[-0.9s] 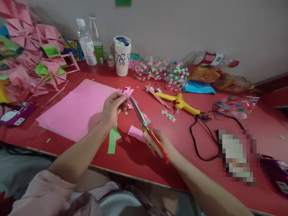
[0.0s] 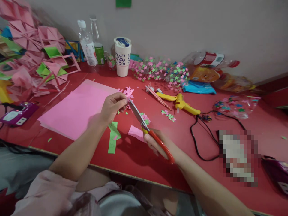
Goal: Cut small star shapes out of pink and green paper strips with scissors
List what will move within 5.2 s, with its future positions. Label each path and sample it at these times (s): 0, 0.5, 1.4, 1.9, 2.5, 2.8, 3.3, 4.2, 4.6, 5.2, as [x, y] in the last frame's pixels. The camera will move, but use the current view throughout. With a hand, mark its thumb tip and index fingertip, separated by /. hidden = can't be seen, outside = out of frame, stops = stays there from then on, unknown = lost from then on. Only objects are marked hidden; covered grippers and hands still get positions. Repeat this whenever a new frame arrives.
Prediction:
red and yellow handled scissors: [146, 127] [146, 128] [146, 126] [146, 126] [146, 127] [146, 127] [145, 127] [160, 116] [175, 111] [178, 109]
tiny pink paper star: [128, 100] [128, 100] [128, 100] [128, 100] [130, 97] [131, 99] [131, 101] [139, 112] [143, 116] [144, 117]
left hand: [126, 101]/[125, 103] [126, 101]/[125, 104] [126, 101]/[124, 104] [126, 101]/[125, 104] [129, 99]/[129, 103] [130, 100]/[129, 105] [130, 102]/[130, 107] [138, 112]/[135, 116] [142, 117]/[140, 121] [145, 124]/[141, 118]
right hand: [140, 136]/[150, 141] [143, 134]/[148, 142] [140, 134]/[149, 141] [140, 134]/[150, 141] [141, 131]/[146, 140] [143, 131]/[145, 141] [140, 131]/[145, 142] [149, 122]/[154, 130] [159, 116]/[164, 123] [162, 117]/[168, 123]

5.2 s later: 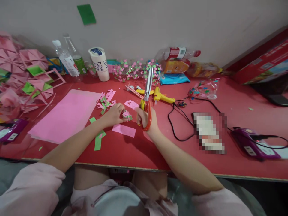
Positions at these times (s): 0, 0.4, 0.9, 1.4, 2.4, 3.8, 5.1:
red and yellow handled scissors: [146, 100] [148, 99] [134, 101] [132, 113] [129, 115] stops
small pink paper strip: [131, 104] [134, 104] [123, 107] [109, 96] [105, 93] stops
left hand: [128, 118]/[123, 114] [130, 110]/[128, 107] [128, 109]/[125, 110] [113, 97]/[112, 100] [110, 94]/[108, 97] stops
right hand: [134, 108]/[141, 112] [137, 108]/[142, 111] [125, 109]/[132, 114] [125, 120]/[134, 122] [122, 122]/[135, 125] [123, 122]/[132, 127] [124, 122]/[135, 126]

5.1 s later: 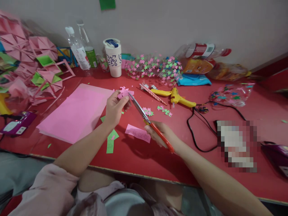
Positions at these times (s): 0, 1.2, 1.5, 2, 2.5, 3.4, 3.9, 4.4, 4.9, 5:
small pink paper strip: [126, 94] [128, 95] [130, 96] [130, 96] [130, 96] [123, 91] [124, 88] [123, 87] [126, 89] [125, 89]
right hand: [142, 127]/[153, 133] [141, 127]/[149, 135] [140, 127]/[148, 135] [140, 126]/[148, 136] [140, 126]/[149, 135] [140, 125]/[150, 134] stops

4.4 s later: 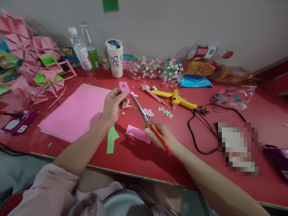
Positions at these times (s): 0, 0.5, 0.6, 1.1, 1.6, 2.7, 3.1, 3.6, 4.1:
small pink paper strip: [125, 88] [127, 90] [127, 90] [128, 90] [127, 90] [127, 90] [125, 91] [126, 93] [128, 95]
left hand: [127, 93]/[123, 96] [129, 94]/[126, 99] [129, 94]/[126, 99] [131, 94]/[126, 99] [130, 94]/[127, 99] [129, 94]/[126, 99] [128, 94]/[127, 100] [131, 96]/[130, 100] [134, 97]/[132, 103]

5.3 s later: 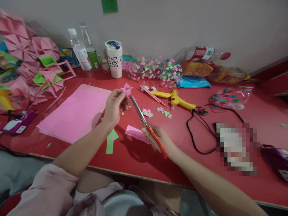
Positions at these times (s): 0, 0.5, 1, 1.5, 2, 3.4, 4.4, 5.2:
left hand: [126, 92]/[124, 96] [126, 92]/[125, 96] [127, 93]/[125, 98] [127, 95]/[124, 99] [127, 96]/[125, 99] [128, 95]/[128, 99] [128, 96]/[127, 99] [128, 98]/[125, 103]

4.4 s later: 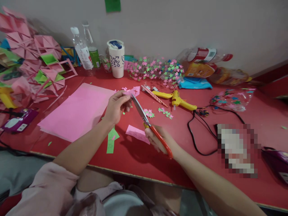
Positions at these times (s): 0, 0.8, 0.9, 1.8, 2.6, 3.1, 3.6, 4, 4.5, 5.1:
left hand: [130, 95]/[129, 99] [130, 98]/[127, 103] [130, 99]/[127, 103] [132, 99]/[129, 105] [131, 96]/[130, 101] [128, 93]/[127, 99] stops

